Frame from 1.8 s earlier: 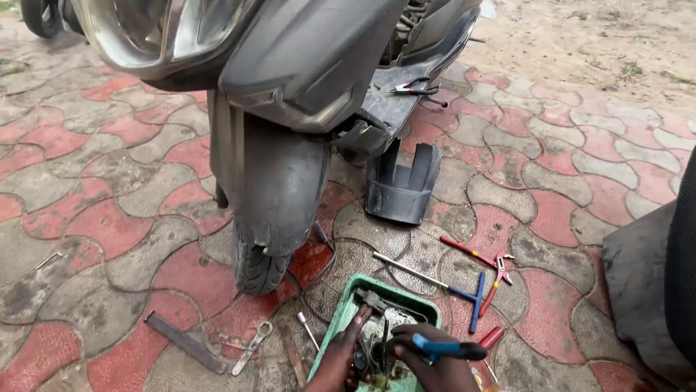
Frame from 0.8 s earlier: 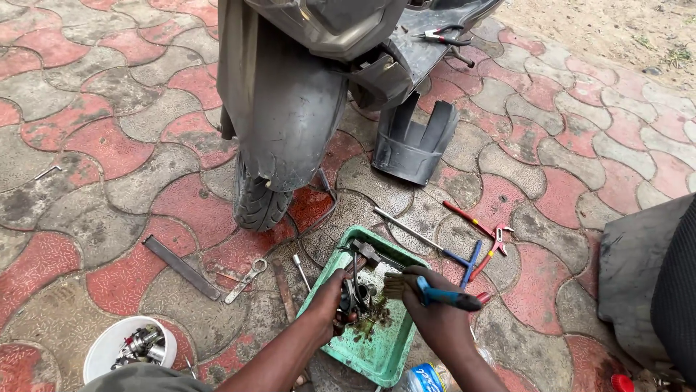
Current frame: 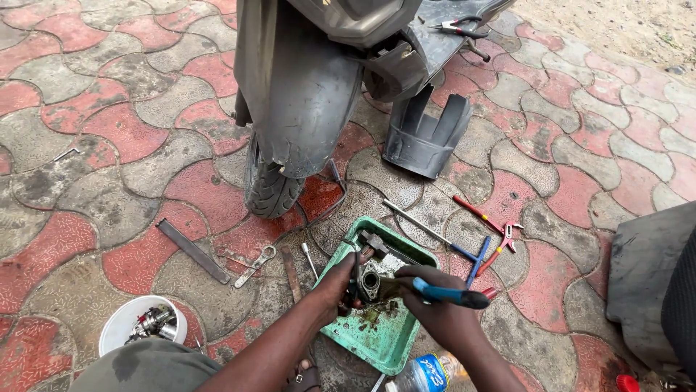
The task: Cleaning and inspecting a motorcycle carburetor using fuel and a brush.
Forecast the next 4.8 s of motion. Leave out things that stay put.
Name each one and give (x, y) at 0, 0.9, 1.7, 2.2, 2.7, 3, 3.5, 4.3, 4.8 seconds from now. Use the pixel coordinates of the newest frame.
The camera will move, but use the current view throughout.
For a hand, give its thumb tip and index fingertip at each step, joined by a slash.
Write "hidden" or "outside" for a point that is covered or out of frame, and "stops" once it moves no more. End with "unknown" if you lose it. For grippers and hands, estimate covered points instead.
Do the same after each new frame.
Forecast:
blue-handled paintbrush: (426, 291) (416, 294) (411, 299) (409, 302) (417, 286) (406, 292) (419, 282) (422, 290) (399, 316)
left hand: (360, 257)/(363, 271) (356, 256)/(358, 284) (357, 255)/(355, 258) (355, 248)/(361, 258) (353, 247)/(366, 275) (354, 245)/(370, 277) (355, 252)/(357, 263) (340, 248)/(345, 264) (339, 250)/(348, 269)
right hand: (402, 286)/(400, 271) (400, 296)/(393, 279) (390, 300)/(385, 284) (395, 295)/(391, 277) (400, 291)/(395, 275) (393, 294)/(389, 275) (400, 289)/(398, 271) (395, 290)/(393, 274) (388, 304)/(375, 283)

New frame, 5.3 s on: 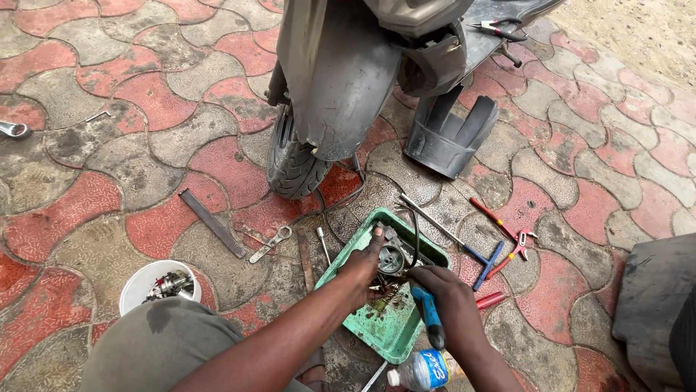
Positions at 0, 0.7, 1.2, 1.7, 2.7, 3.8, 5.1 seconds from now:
metal carburetor with black hose: (389, 265) (392, 253) (385, 254) (391, 256) (384, 253) (389, 258) (398, 246)
blue-handled paintbrush: (424, 304) (415, 289) (442, 280) (439, 297) (440, 288) (500, 276) (432, 304)
left hand: (376, 230)/(373, 251) (373, 224)/(366, 250) (366, 226)/(363, 253) (373, 226)/(368, 250) (369, 225)/(369, 251) (384, 223)/(399, 260) (383, 230)/(405, 264)
right hand: (412, 293)/(403, 272) (413, 288)/(403, 269) (430, 279)/(423, 261) (419, 283)/(415, 264) (428, 285)/(420, 268) (454, 263)/(459, 246) (425, 277)/(427, 257)

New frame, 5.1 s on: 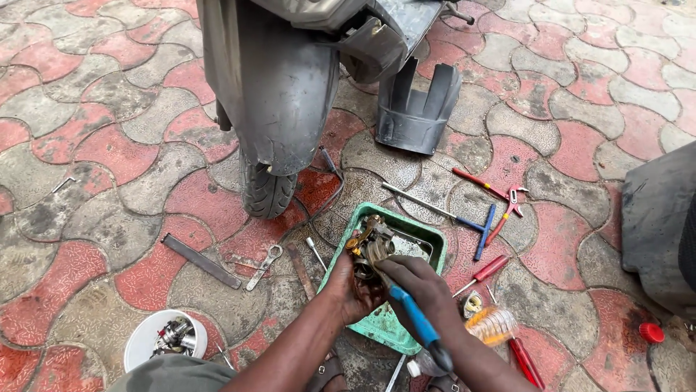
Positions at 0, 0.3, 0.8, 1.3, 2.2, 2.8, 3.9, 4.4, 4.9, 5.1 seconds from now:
metal carburetor with black hose: (370, 246) (365, 244) (361, 248) (365, 247) (372, 285) (373, 274) (371, 265) (369, 271) (369, 254) (374, 258)
blue-handled paintbrush: (405, 302) (449, 267) (431, 272) (445, 267) (511, 255) (468, 262) (433, 287) (439, 329) (484, 240) (419, 274)
left hand: (351, 234)/(382, 262) (346, 236)/(380, 266) (338, 241)/(377, 268) (352, 232)/(372, 263) (356, 292)/(386, 260) (378, 302)/(386, 258) (375, 295)/(379, 246) (369, 294)/(385, 259) (370, 279)/(379, 235) (373, 285)/(381, 235)
right hand: (392, 276)/(390, 255) (406, 258)/(404, 241) (405, 262)/(405, 239) (417, 260)/(415, 240) (448, 272)/(439, 252) (419, 285)/(410, 268) (401, 288)/(393, 267) (414, 293)/(392, 279) (443, 244)/(447, 239) (414, 274)/(411, 270)

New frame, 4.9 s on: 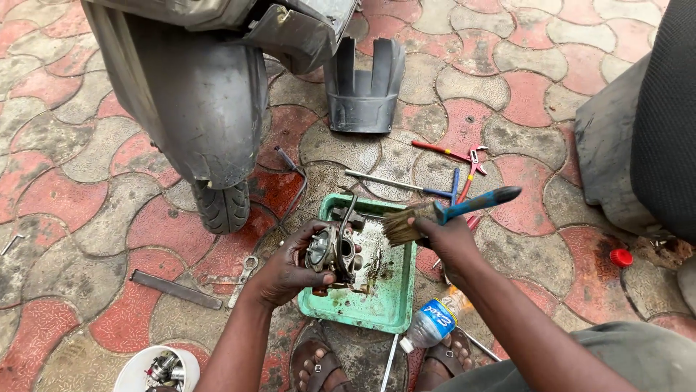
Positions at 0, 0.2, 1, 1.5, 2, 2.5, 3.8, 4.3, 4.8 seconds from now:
metal carburetor with black hose: (332, 254) (337, 257) (336, 267) (326, 275) (332, 270) (334, 272) (330, 262) (340, 275) (343, 277)
blue-handled paintbrush: (448, 213) (394, 260) (385, 261) (379, 262) stops
left hand: (336, 280)/(340, 231) (339, 286)/(342, 232) (335, 299)/(344, 239) (318, 306)/(336, 245) (329, 300)/(345, 241) (321, 293)/(346, 244) (312, 279)/(342, 243) (328, 298)/(349, 249) (331, 296)/(352, 255)
right hand: (409, 225)/(413, 219) (390, 260)/(386, 256) (384, 284)/(359, 264) (378, 326)/(345, 274) (378, 321)/(352, 284) (394, 327)/(359, 292) (390, 299)/(355, 281) (376, 331)/(337, 290) (385, 354)/(368, 310)

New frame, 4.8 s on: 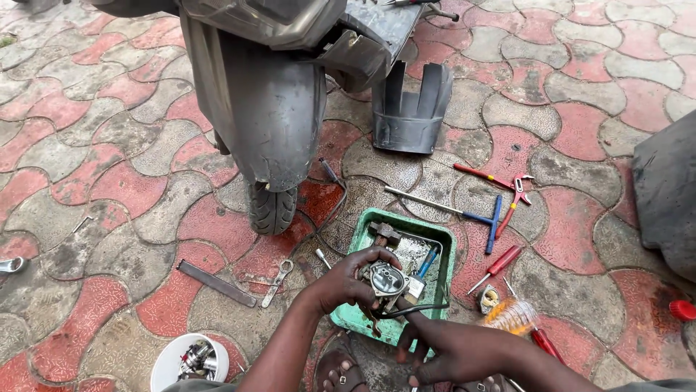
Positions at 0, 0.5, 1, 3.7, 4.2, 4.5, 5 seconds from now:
left hand: (372, 304)/(395, 265) (370, 305)/(394, 249) (382, 309)/(391, 232) (381, 305)/(387, 256) (389, 304)/(393, 259) (387, 303)/(389, 256) (381, 294)/(384, 254)
right hand: (422, 370)/(405, 323) (407, 350)/(388, 284) (396, 335)/(399, 276) unknown

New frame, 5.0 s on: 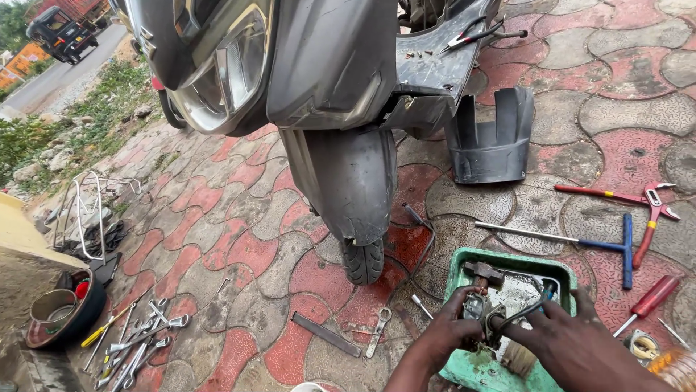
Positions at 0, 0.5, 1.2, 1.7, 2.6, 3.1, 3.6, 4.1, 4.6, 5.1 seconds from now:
metal carburetor with black hose: (482, 317) (481, 308) (460, 291) (466, 295) (461, 286) (460, 301) (456, 294) (449, 293) (448, 305) (440, 312)
plastic bottle with blue label: (672, 373) (672, 373) (672, 373) (672, 373) (672, 373) (672, 373) (672, 373) (672, 373) (672, 373) outside
left hand: (479, 333)/(475, 287) (474, 327)/(476, 279) (465, 316)/(460, 264) (476, 320)/(470, 268) (441, 289)/(467, 270) (438, 315)/(462, 256) (461, 290)/(460, 276) (423, 277)/(463, 293) (422, 289)/(449, 293) (407, 292)/(450, 295)
right hand: (531, 379)/(505, 326) outside/(469, 342) outside/(481, 321) (503, 380)/(483, 311) (530, 270)/(512, 292) (507, 309)/(521, 303) (532, 316)/(523, 297) (534, 315)/(553, 317) (660, 387)/(600, 348) outside/(607, 344)

